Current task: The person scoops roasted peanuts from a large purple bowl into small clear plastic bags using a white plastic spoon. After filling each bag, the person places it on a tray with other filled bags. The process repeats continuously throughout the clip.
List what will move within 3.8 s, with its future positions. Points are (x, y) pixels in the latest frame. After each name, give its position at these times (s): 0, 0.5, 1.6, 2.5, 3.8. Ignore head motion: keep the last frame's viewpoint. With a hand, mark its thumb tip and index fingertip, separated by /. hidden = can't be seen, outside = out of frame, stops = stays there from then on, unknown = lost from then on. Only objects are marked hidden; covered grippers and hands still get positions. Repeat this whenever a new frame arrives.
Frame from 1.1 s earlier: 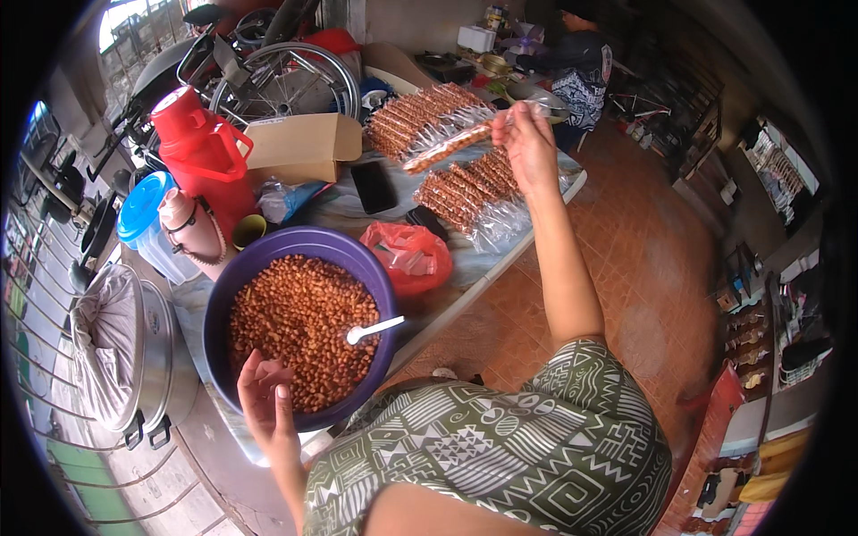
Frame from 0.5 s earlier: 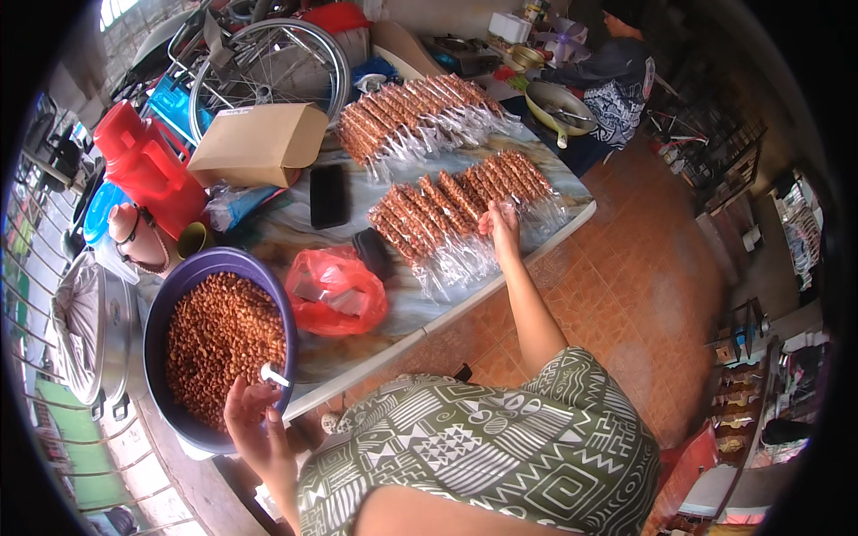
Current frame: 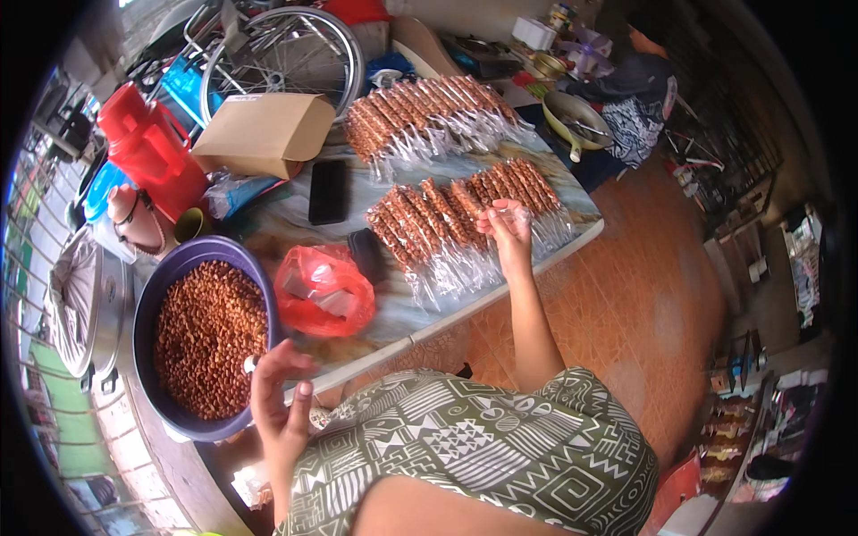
clear plastic bag filled with peanuts: (487, 224) (325, 367) (451, 217) hidden hidden
empty clear plastic bag: hidden hidden hidden (331, 288) (363, 275)
left hand: (310, 383)/(286, 343) (351, 381)/(359, 337) (361, 405)/(360, 351) (353, 356)/(353, 332) (347, 294)/(334, 267)
right hand: (493, 209)/(493, 206) (323, 357)/(317, 346) (502, 168)/(496, 173) (342, 290)/(336, 286) (382, 224)/(372, 237)

